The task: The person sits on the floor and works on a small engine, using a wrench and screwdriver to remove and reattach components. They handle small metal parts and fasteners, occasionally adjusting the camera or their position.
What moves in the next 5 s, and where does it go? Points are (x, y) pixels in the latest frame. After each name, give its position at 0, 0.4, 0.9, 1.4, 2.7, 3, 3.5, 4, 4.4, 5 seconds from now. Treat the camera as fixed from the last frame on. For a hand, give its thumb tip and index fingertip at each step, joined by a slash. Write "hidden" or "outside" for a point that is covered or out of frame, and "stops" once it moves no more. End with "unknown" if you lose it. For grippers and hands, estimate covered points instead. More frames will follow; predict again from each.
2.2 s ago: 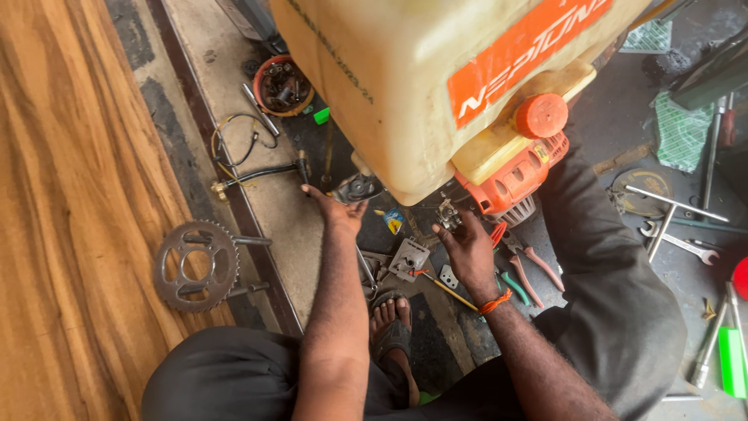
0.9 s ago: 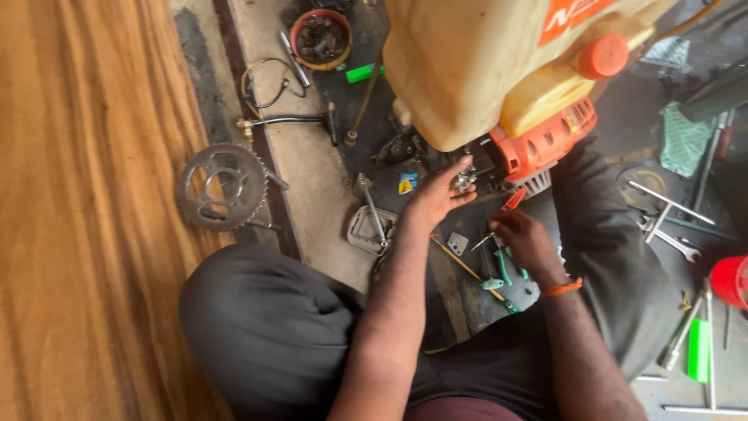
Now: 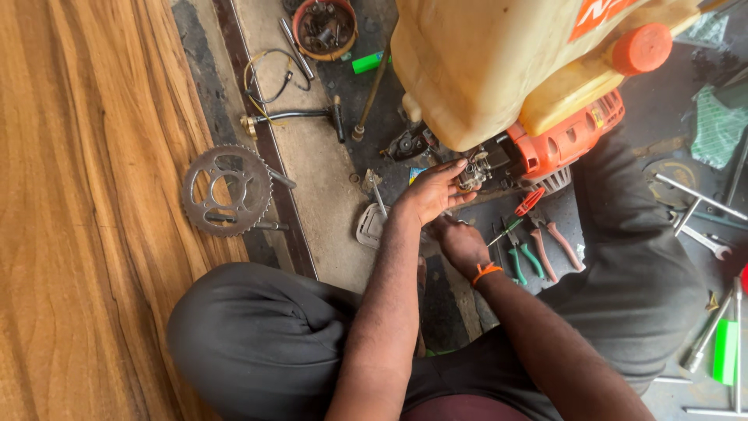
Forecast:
small metal carburetor: (473, 173) (479, 177) (484, 180) (488, 185) (473, 183) (473, 185) (464, 184) hidden hidden hidden
grey air filter housing with orange lever: (442, 225) (495, 252) (514, 256) (516, 246) (488, 183) (488, 179) (481, 179) (475, 187) (479, 194) (485, 189)
left hand: (462, 163)/(470, 166) (463, 168)/(476, 166) (477, 174)/(480, 165) (474, 185)/(479, 171) (473, 184)/(473, 171) (473, 184)/(473, 172) (466, 183)/(472, 173) (451, 172)/(462, 170) (458, 184)/(467, 180) (467, 182)/(479, 173)
right hand: (435, 233)/(435, 222) (517, 246)/(500, 235) (540, 251)/(514, 237) (524, 243)/(517, 226) (504, 173)/(486, 165) (504, 168)/(490, 168) (494, 173)/(485, 168) (478, 189)/(499, 171) (486, 211)/(490, 197) (499, 234)/(500, 231)

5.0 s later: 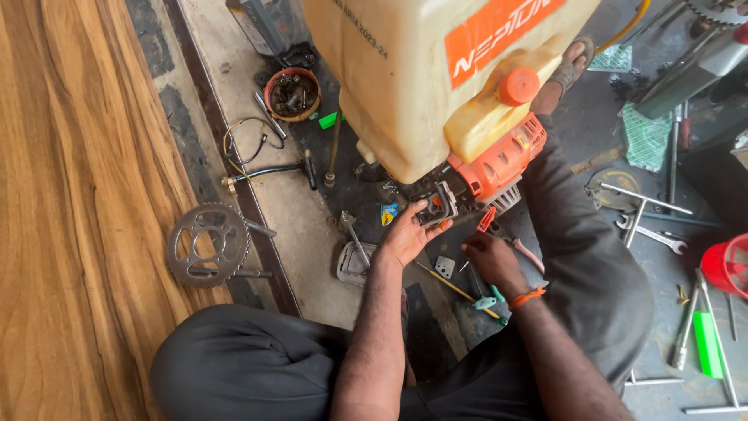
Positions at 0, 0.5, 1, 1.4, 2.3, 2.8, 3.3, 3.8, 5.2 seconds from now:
grey air filter housing with orange lever: (434, 205) (421, 198) (416, 202) (416, 200) (421, 200) (430, 199) (429, 199) (433, 198) (418, 204)
small grey spacer plate with holes: (444, 267) (443, 258) (453, 236) (448, 207) (449, 206) (453, 206) hidden hidden hidden
left hand: (423, 202)/(434, 194) (412, 196)/(427, 185) (406, 199)/(427, 192) (408, 198)/(431, 195) (412, 199)/(431, 195) (415, 198)/(433, 196) (417, 198)/(431, 194) (426, 200)/(436, 198) (406, 202)/(423, 198)
right hand: (464, 247)/(466, 245) (451, 266)/(451, 243) (446, 242)/(450, 231) (460, 207)/(464, 201) (454, 209)/(458, 202) (458, 209)/(459, 201) (458, 209)/(457, 200) (463, 200)/(456, 198) (439, 214)/(434, 195)

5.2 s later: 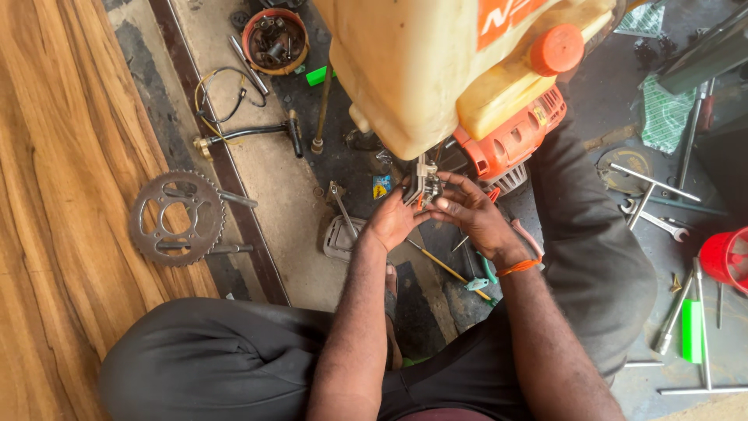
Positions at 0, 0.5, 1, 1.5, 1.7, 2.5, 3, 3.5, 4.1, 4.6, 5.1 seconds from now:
small grey spacer plate with holes: hidden hidden (436, 187) hidden hidden hidden hidden (438, 184) (440, 184) (443, 186) (465, 199)
left hand: (403, 181)/(422, 176) (403, 179)/(423, 177) (392, 175)/(435, 183) (390, 187)/(427, 187) (386, 185)/(421, 184) (390, 182)/(421, 182) (396, 181)/(425, 183) (392, 180)/(424, 182) (396, 180)/(424, 181) (394, 180)/(425, 181) (398, 173)/(430, 174)
right hand: (439, 201)/(435, 177) (447, 198)/(440, 173) (412, 215)/(448, 172) (429, 202)/(440, 174) (436, 199)/(440, 176) (436, 199)/(438, 175) (437, 198)/(440, 178) (441, 195)/(438, 174) (442, 195)/(439, 175) (445, 195)/(445, 175) (459, 199)/(458, 194)

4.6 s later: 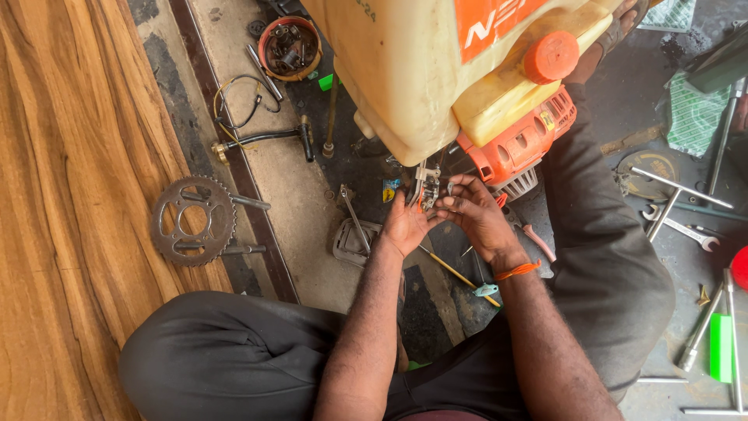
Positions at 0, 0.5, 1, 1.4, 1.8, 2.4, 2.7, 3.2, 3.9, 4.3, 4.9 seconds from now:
small metal carburetor: (430, 189) (431, 189) (432, 184) (432, 190) (427, 188) (424, 188) (424, 189) (438, 187) (447, 185) (455, 179) hidden
grey air filter housing with orange lever: (416, 186) (417, 184) (418, 182) (416, 186) (412, 185) (409, 184) (410, 185) (422, 185) (433, 183) (439, 181) (444, 175)
small grey spacer plate with holes: (448, 189) (472, 203) (462, 197) (450, 195) (447, 190) (444, 191) (447, 191) (455, 190) hidden hidden hidden
left hand: (402, 183)/(433, 184) (404, 177)/(437, 177) (401, 177)/(433, 174) (405, 179)/(437, 178) (397, 181)/(437, 178) (400, 179)/(440, 178) (401, 179)/(440, 180) (407, 181)/(444, 185) (415, 182)/(437, 178) (424, 183)/(441, 180) (428, 181)/(443, 180)
right hand: (450, 199)/(450, 179) (465, 202)/(465, 197) (468, 199)/(464, 183) (462, 198)/(452, 192) (459, 196)/(449, 191) (458, 196)/(453, 194) (459, 196)/(457, 193) (460, 198)/(452, 194) (458, 193)/(457, 186) stops

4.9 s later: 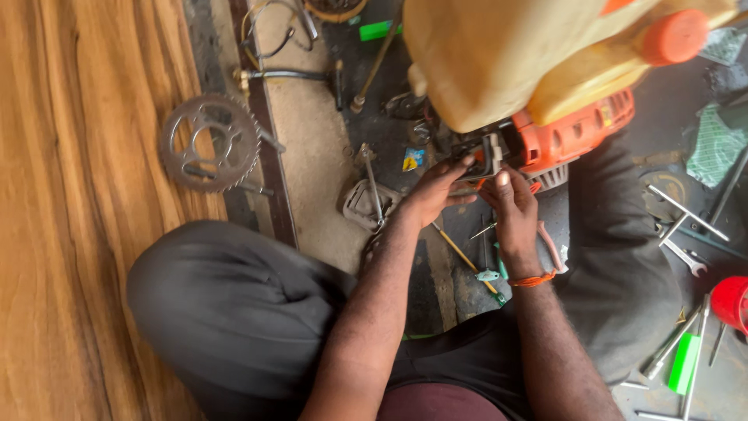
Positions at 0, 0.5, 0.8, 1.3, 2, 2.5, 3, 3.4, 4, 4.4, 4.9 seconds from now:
small metal carburetor: hidden hidden hidden (494, 146) (494, 144) (497, 146) (502, 144) (506, 137) hidden hidden hidden
grey air filter housing with orange lever: (483, 158) (477, 163) (481, 163) (479, 151) (480, 149) (485, 151) (489, 149) (496, 144) (489, 173) (490, 185) (500, 163)
left hand: (465, 161)/(474, 163) (469, 167)/(476, 163) (462, 165)/(474, 160) (459, 154)/(477, 144) (461, 153)/(480, 143) (465, 153)/(485, 143) (469, 150)/(474, 141) (468, 133)/(468, 122) (490, 151)/(486, 139) (483, 152)/(482, 141) (488, 144)/(488, 134)
right hand: (500, 178)/(495, 166) (470, 179)/(495, 166) (474, 179)/(495, 170) (469, 165)/(500, 147) (470, 164)/(503, 144) (473, 163)/(508, 142) (483, 164)/(518, 139) (481, 164)/(518, 147) (477, 187)/(509, 165) (479, 185)/(512, 157) (486, 171)/(519, 151)

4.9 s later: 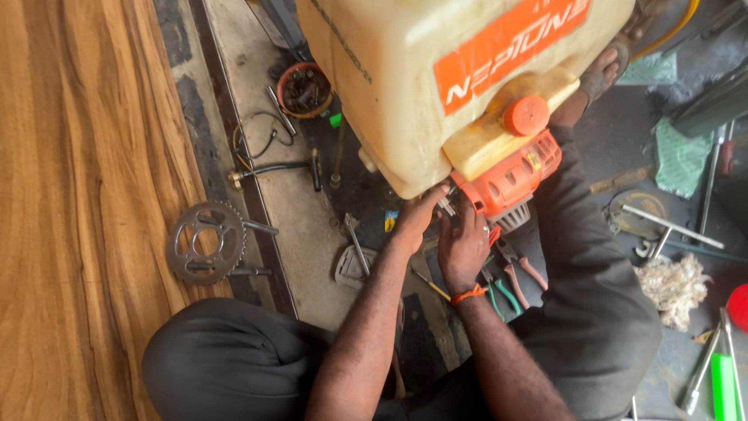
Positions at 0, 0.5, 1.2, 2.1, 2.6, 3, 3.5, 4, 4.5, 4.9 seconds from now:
teal T-handle screwdriver: hidden hidden hidden hidden hidden (480, 313) (480, 313) (488, 313) (405, 263) (398, 244)
left hand: (443, 188)/(444, 179) (443, 191)/(440, 178) (448, 187)/(445, 175) (455, 178)/(438, 163) (428, 191)/(434, 184) (432, 185)/(434, 177) (348, 251)/(326, 251) (320, 290)/(343, 307) (375, 255)/(399, 282) (377, 244)/(403, 274)
right hand: (442, 213)/(465, 191) (438, 213)/(463, 190) (442, 214)/(465, 188) (446, 219)/(468, 188) (438, 214)/(464, 193) (493, 256)/(508, 223) (523, 305)/(535, 298) (474, 287)/(479, 287) (417, 249)/(416, 255) (413, 229)/(412, 235)

